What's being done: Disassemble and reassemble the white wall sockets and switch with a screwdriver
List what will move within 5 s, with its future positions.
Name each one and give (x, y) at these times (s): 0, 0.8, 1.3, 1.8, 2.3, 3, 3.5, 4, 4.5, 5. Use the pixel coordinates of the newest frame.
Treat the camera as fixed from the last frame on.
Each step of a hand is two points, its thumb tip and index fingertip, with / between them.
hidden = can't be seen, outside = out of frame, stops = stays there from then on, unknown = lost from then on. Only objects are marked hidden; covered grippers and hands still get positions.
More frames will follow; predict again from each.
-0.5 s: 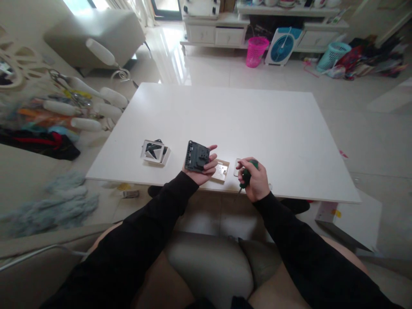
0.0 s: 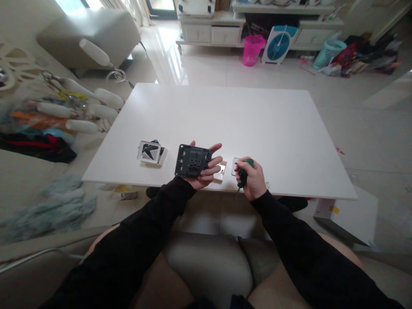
white wall socket with dark frame: (193, 162) (220, 161) (232, 158) (233, 163) (224, 168) (222, 172) stops
green-handled screwdriver: (244, 173) (241, 175) (249, 172) (250, 175) (243, 175) (252, 172) (253, 171) (267, 152) (258, 151) (259, 150)
white socket mounting box: (220, 172) (220, 172) (216, 171) (219, 176) (223, 181) (223, 183) (223, 183) (223, 183) (223, 183) hidden
left hand: (196, 141)/(218, 144) (214, 154)/(213, 153) (205, 174)/(209, 165) unknown
right hand: (236, 161)/(239, 165) (228, 164)/(232, 164) (238, 161)/(242, 162) (238, 165)/(242, 166) (229, 169)/(232, 168) (242, 161)/(244, 159) (243, 160)/(246, 161) (261, 150)/(269, 137) (252, 152)/(259, 140) (253, 151)/(260, 138)

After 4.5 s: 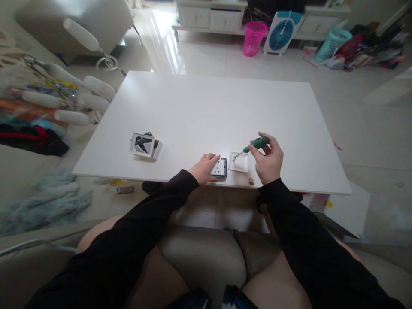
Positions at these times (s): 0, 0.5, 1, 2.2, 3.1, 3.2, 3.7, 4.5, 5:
green-handled screwdriver: (256, 145) (257, 143) (263, 141) (258, 144) (253, 147) (253, 147) (248, 148) (245, 149) (244, 147)
left hand: (217, 181)/(222, 158) (219, 168)/(221, 156) (216, 160)/(221, 155) (223, 164)/(222, 165) (222, 176)/(222, 158) (217, 181)/(219, 161) stops
right hand: (249, 146)/(257, 134) (250, 145)/(258, 132) (257, 141)/(270, 125) (253, 146)/(269, 124) (241, 151)/(263, 132) (240, 152)/(262, 133) (238, 153)/(255, 137) (236, 155)/(249, 136) (235, 152)/(250, 133)

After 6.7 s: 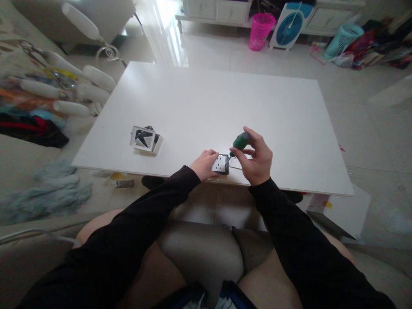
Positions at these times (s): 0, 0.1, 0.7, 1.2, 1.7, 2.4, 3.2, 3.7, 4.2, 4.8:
right hand: (231, 150)/(242, 127) (231, 150)/(241, 126) (231, 151)/(237, 130) (230, 152)/(237, 128) (229, 151)/(236, 128) (230, 151)/(238, 128) (235, 150)/(231, 128) (236, 147)/(231, 131) (233, 148)/(233, 137) (234, 148)/(236, 138)

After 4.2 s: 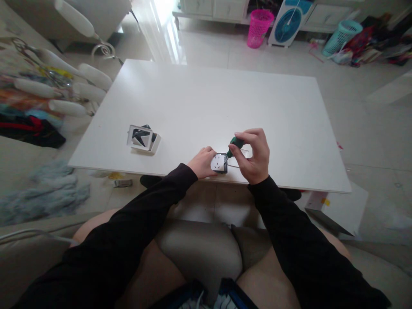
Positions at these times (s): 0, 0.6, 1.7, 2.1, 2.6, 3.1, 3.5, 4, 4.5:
right hand: (232, 146)/(232, 135) (233, 146)/(235, 136) (233, 146)/(228, 133) (232, 146)/(230, 134) (236, 145)/(236, 138) (238, 145)/(235, 138) (237, 147)/(239, 142) (238, 146)/(238, 139) (235, 144)/(241, 142)

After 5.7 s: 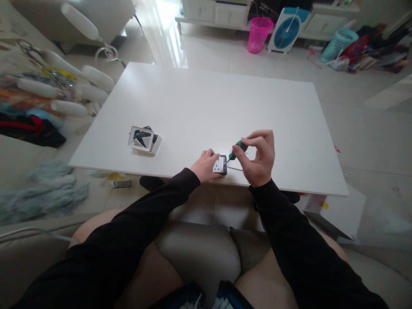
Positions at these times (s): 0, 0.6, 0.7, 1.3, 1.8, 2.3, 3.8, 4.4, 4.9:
white wall socket with dark frame: (220, 164) (220, 164) (220, 164) (220, 164) (220, 164) (220, 164) (216, 166) (211, 165) (209, 167)
green-handled screwdriver: (239, 149) (236, 148) (239, 150) (233, 149) (236, 149) (235, 149) (239, 151) (235, 148) (229, 146)
left hand: (223, 177)/(221, 159) (223, 177)/(221, 159) (223, 177)/(221, 159) (223, 177)/(221, 159) (223, 176)/(221, 159) (223, 177)/(221, 159) (216, 176)/(216, 159) (208, 176)/(213, 157) (206, 175)/(213, 158)
right hand: (237, 148)/(241, 146) (235, 149)/(239, 146) (234, 149)/(241, 147) (234, 150)/(234, 147) (232, 150)/(237, 150) (234, 151)/(236, 147) (234, 153)/(239, 149) (229, 154)/(229, 139) (228, 153)/(224, 139)

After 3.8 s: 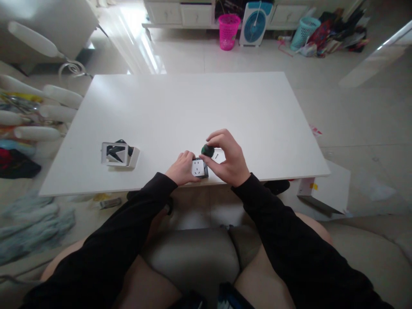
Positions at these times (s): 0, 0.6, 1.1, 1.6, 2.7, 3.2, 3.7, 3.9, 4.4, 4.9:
green-handled screwdriver: (207, 151) (205, 148) (198, 148) (192, 150) (191, 146) (194, 147) (198, 149) (193, 151) stops
left hand: (200, 179)/(198, 161) (192, 180)/(195, 160) (190, 179)/(195, 160) unknown
right hand: (204, 154)/(206, 150) (201, 156)/(197, 141) (199, 155)/(190, 141) (195, 155)/(179, 142) (194, 150)/(178, 140) (195, 152)/(181, 142) (196, 154)/(192, 145) (195, 154)/(189, 145) (194, 154)/(188, 146) (192, 150)/(187, 148)

